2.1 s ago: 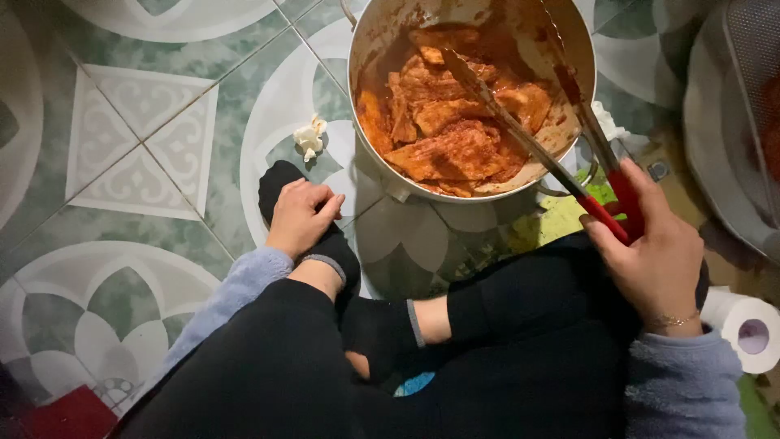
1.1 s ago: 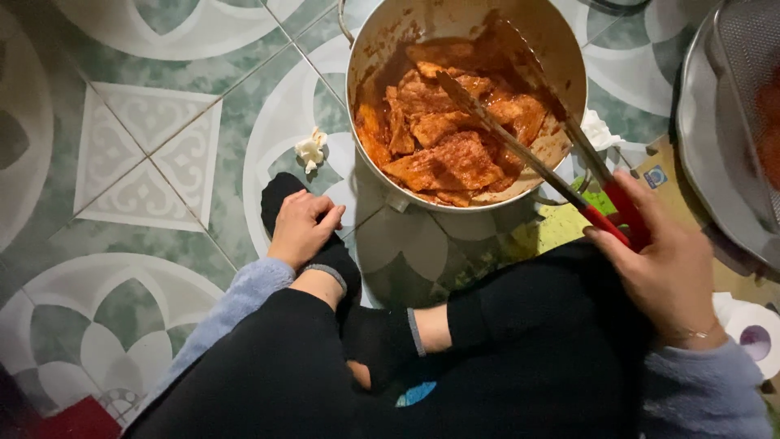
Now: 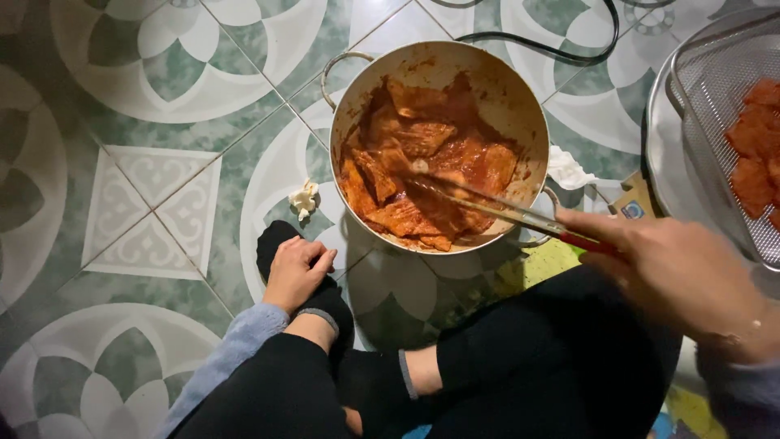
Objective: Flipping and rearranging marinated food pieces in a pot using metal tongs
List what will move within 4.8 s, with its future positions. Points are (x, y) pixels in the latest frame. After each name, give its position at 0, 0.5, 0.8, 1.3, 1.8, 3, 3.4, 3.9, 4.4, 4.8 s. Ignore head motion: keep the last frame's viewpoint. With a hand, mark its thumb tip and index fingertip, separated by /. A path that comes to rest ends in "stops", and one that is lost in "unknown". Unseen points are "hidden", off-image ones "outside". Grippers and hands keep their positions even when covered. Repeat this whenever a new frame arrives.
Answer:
metal tongs with red handles: (518, 213) (538, 172) (518, 182) (536, 182) (554, 189) (509, 164) (555, 176) (538, 188) (559, 197) (522, 169)
sauce-coated food slice: (417, 100) (417, 100) (417, 100) (417, 100) (417, 100) (393, 92) (430, 104) (440, 112) (409, 135) (403, 130)
long sauce-coated food slice: (408, 171) (416, 168) (416, 168) (416, 168) (416, 168) (416, 168) (416, 168) (416, 168) (425, 170) (420, 163)
right hand: (589, 254)/(563, 222) (604, 228)/(597, 171) (577, 239)/(572, 178) (602, 237)/(600, 179) (622, 240)/(609, 190) (551, 199)/(524, 175) (634, 238)/(608, 191) (600, 251)/(582, 197) (634, 266)/(625, 207) (573, 227)/(576, 170)

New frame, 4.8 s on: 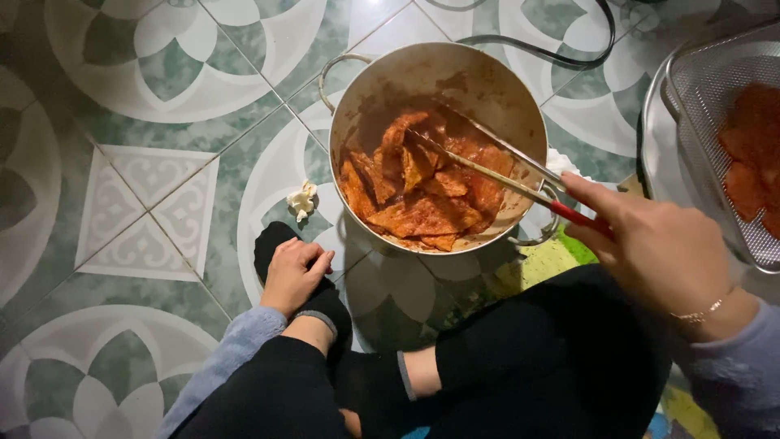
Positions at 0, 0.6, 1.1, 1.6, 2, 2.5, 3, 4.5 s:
metal tongs with red handles: (518, 171) (469, 179) (455, 193) (469, 196) (462, 195) (454, 198) stops
sauce-coated food slice: (400, 132) (381, 142) (372, 142) (373, 154) stops
right hand: (568, 228)/(570, 173) (532, 242)/(520, 187) (522, 243)/(507, 201) (536, 261)/(521, 200) (523, 260)/(513, 200) (507, 271)/(505, 206) (506, 272)/(503, 205) (504, 274)/(511, 203)

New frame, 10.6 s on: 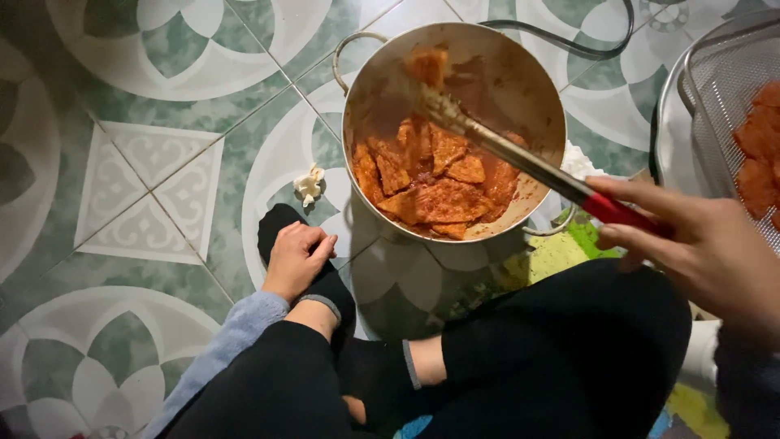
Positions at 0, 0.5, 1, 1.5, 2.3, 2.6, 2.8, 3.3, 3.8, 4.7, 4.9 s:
metal tongs with red handles: (536, 167) (548, 142) (547, 136) (524, 136) (557, 121) (545, 157) (541, 130) (569, 141) (576, 147) (549, 148) (549, 149)
flat rectangular sauce-coated food slice: (428, 73) (430, 132) (412, 145) stops
right hand: (613, 238)/(587, 177) (605, 196)/(599, 157) (605, 192)/(606, 143) (614, 181)/(590, 136) (649, 143)/(625, 120) (622, 191)/(600, 155) (611, 170)/(611, 120) (647, 180)/(611, 121) (649, 186)/(624, 136) (633, 201)/(612, 140) (629, 202)/(609, 141)

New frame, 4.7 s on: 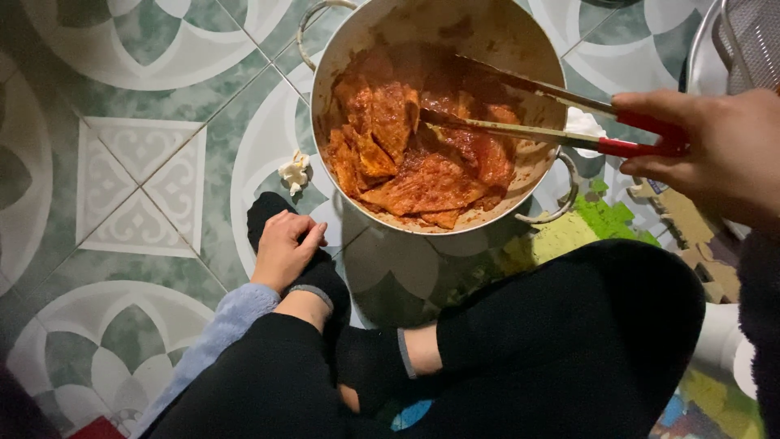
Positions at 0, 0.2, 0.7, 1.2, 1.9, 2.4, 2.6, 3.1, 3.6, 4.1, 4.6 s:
metal tongs with red handles: (555, 115) (554, 116) (551, 121) (559, 124) (548, 139) stops
right hand: (651, 171)/(627, 101) (645, 172)/(623, 102) (634, 180)/(620, 108) (634, 198)/(632, 116) (600, 219)/(615, 143) (573, 231)/(603, 151) (570, 233)/(600, 155) stops

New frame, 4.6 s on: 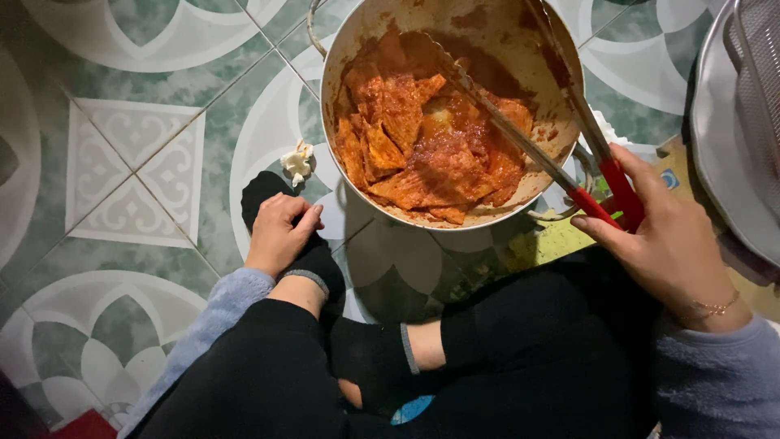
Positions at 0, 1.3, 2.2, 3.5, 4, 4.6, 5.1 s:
metal tongs with red handles: (558, 124) (562, 126) (562, 127) (531, 151) (543, 137) (525, 151) (519, 145)
right hand: (579, 227)/(609, 145) (581, 230)/(610, 147) (578, 230)/(610, 145) (593, 239)/(597, 158) (600, 222)/(614, 144) (578, 237)/(592, 154) (570, 232)/(588, 151)

